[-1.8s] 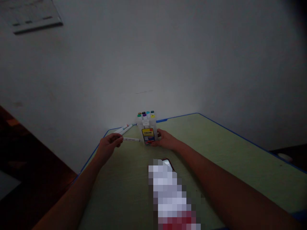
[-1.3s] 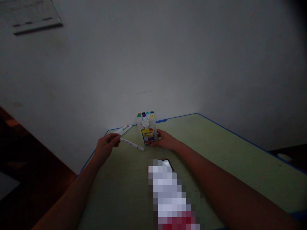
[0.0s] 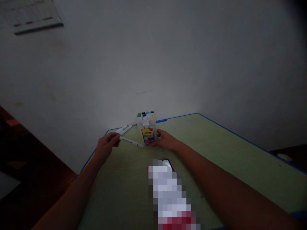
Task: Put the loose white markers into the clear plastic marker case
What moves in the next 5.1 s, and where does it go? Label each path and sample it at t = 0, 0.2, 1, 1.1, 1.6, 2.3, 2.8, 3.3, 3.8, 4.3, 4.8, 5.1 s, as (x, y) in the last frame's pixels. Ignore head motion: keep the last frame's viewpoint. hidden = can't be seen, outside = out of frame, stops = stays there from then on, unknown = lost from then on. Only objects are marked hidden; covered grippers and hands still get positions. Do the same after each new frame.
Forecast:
white marker with gray band: (131, 141) (131, 141) (131, 142) (131, 142) (131, 142) (134, 148) (131, 140) (132, 144) (131, 142) (131, 141) (135, 144) (130, 142)

